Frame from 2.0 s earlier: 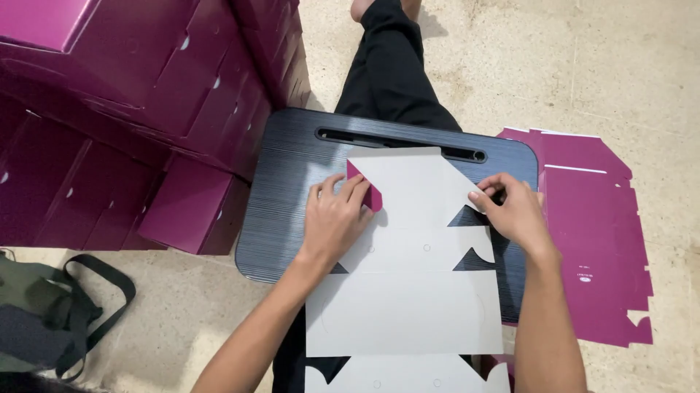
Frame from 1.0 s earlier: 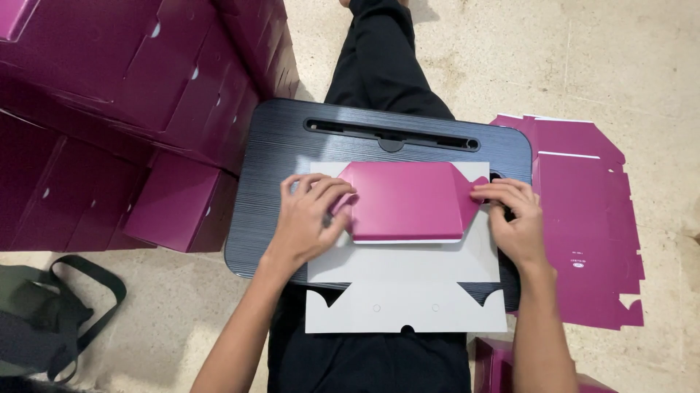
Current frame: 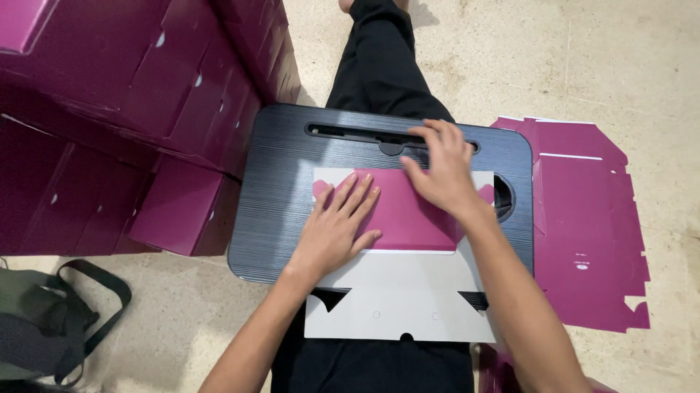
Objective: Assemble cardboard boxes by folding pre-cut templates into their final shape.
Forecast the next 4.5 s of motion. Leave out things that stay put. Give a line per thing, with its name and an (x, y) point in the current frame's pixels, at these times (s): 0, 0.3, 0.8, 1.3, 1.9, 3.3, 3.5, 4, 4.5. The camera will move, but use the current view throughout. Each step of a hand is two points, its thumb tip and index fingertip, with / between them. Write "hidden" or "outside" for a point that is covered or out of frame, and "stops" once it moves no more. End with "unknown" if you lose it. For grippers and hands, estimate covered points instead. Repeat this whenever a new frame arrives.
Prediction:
right hand: (405, 161)/(409, 133) (361, 163)/(384, 120) (355, 170)/(374, 118) (375, 172)/(401, 119) (405, 174)/(430, 119) (446, 179)/(443, 127) (415, 158)/(428, 109) (367, 175)/(389, 104) (416, 180)/(446, 125)

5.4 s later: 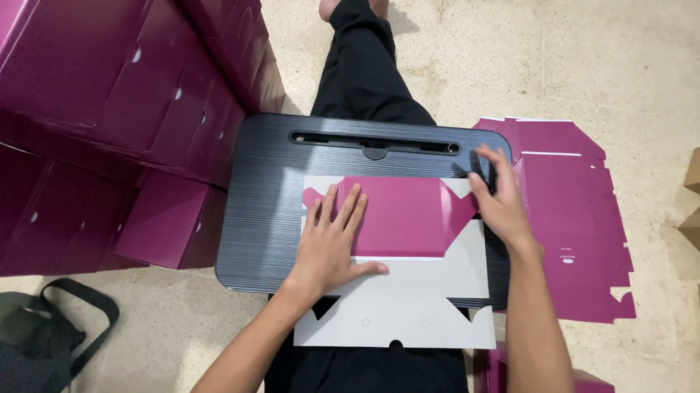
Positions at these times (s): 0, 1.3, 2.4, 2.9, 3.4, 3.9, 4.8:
magenta and white cardboard box template: (394, 253) (399, 234) (398, 231) (391, 230) (395, 225) (392, 222) (399, 218)
left hand: (390, 274)/(363, 200) (390, 150)/(389, 126) (424, 211)/(436, 195) (411, 258)/(421, 221) (417, 248)/(422, 212) (425, 216)/(430, 198) (422, 204)/(432, 197)
right hand: (470, 176)/(476, 153) (471, 225)/(484, 206) (443, 237)/(435, 215) (424, 246)/(416, 232) (455, 206)/(466, 183) (441, 193)/(477, 164) (440, 218)/(490, 172)

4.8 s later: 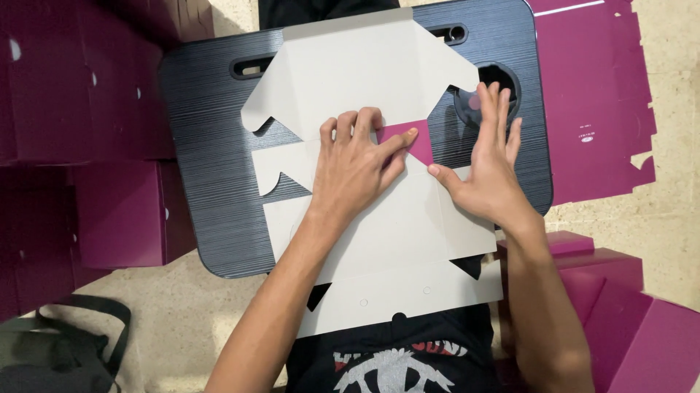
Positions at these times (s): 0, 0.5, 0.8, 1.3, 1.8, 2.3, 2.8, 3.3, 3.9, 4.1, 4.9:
magenta and white cardboard box template: (374, 175) (374, 175) (371, 177) (374, 177) (375, 175) (376, 176) (376, 176) (375, 177) (389, 170) (392, 170) (388, 161)
left hand: (400, 151)/(411, 138) (397, 148)/(411, 139) (408, 149)/(415, 139) (410, 152)/(416, 141) (407, 152)/(417, 140) (411, 152)/(419, 139) (409, 152)/(418, 140) (361, 154)/(370, 120) (276, 170)/(247, 136) (273, 162)/(236, 129) (349, 132)/(360, 119)
right hand: (425, 163)/(483, 86) (417, 118)/(479, 48) (421, 134)/(488, 62) (427, 169)/(481, 92) (445, 133)/(505, 78) (427, 148)/(490, 70) (432, 170)/(490, 95) (408, 227)/(398, 211) (422, 190)/(428, 151) (422, 186)/(443, 145) (411, 167)/(430, 135)

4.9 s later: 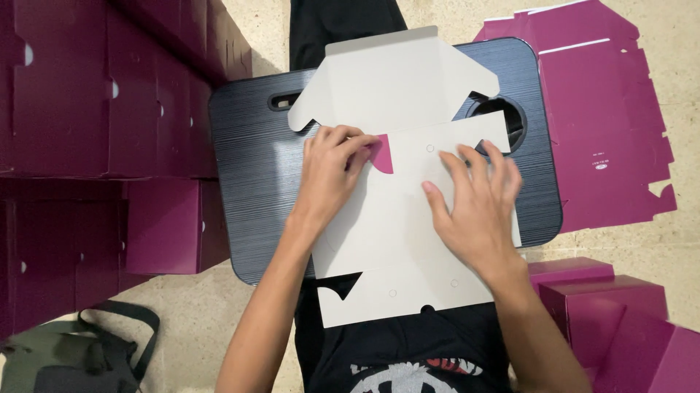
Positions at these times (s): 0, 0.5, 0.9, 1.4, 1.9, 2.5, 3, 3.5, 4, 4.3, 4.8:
left hand: (369, 154)/(379, 143) (343, 144)/(353, 136) (349, 152)/(349, 144) (348, 172)/(346, 150) (353, 180)/(349, 148) (355, 148)/(355, 139) (359, 170)/(356, 146) (360, 176)/(357, 146) (355, 159)/(354, 144) (362, 174)/(359, 144) (401, 252)/(380, 175)
right hand: (425, 186)/(442, 157) (380, 146)/(372, 130) (380, 147)/(372, 142) (382, 147)/(374, 143) (384, 147)/(375, 140) (387, 145)/(381, 140) (391, 143)/(385, 142) (392, 142)/(385, 143) (392, 143)/(384, 142) (393, 143)/(384, 142) (475, 227)/(485, 195)

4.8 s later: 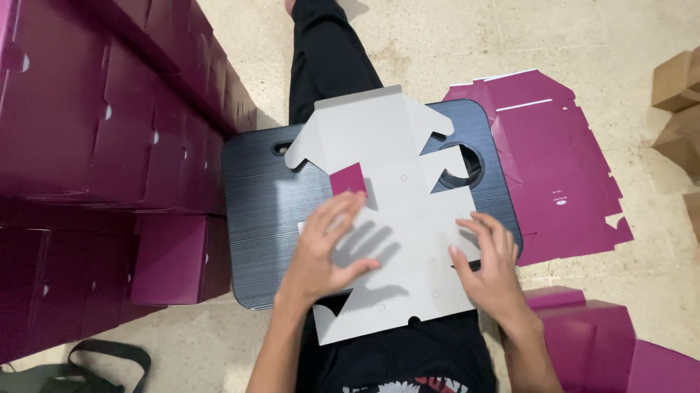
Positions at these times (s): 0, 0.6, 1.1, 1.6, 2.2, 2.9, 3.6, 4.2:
magenta and white cardboard box template: (385, 213) (389, 208) (390, 205) (392, 204) (392, 202) (389, 197) stops
left hand: (385, 268)/(365, 201) (332, 206)/(310, 173) (407, 252)/(396, 219) (452, 275)/(448, 244) (411, 240)/(413, 204) (426, 243)/(429, 207) (441, 247)/(427, 205) (442, 248)/(428, 206)
right hand: (451, 250)/(457, 222) (437, 265)/(452, 231) (449, 264)/(461, 231) (482, 268)/(488, 239) (414, 286)/(412, 250) (442, 186)/(482, 146) (435, 203)/(479, 150) (444, 218)/(487, 164)

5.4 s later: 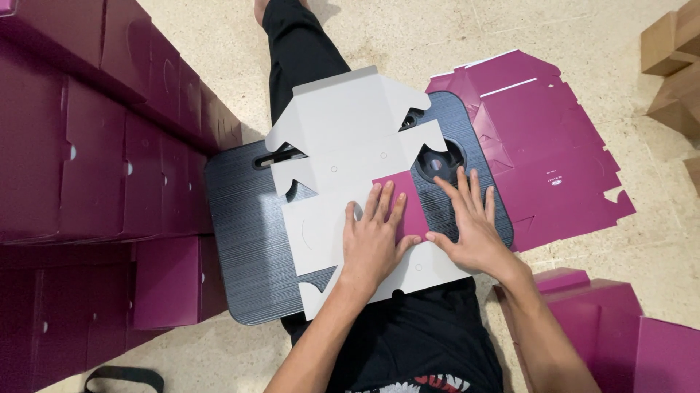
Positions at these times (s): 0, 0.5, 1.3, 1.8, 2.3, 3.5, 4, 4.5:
magenta and white cardboard box template: (365, 192) (366, 192) (365, 195) (362, 202) (352, 204) stops
left hand: (424, 238)/(404, 197) (423, 237)/(405, 197) (422, 243)/(404, 201) (330, 280)/(304, 262) (303, 287)/(287, 261) (340, 251)/(341, 232) (317, 230)/(321, 218) (324, 241)/(320, 219)
right hand: (426, 236)/(435, 179) (405, 177)/(440, 119) (424, 239)/(450, 178) (432, 264)/(432, 222) (412, 269)/(407, 232) (354, 283)/(353, 234) (352, 276)/(351, 232) (349, 284)/(352, 230)

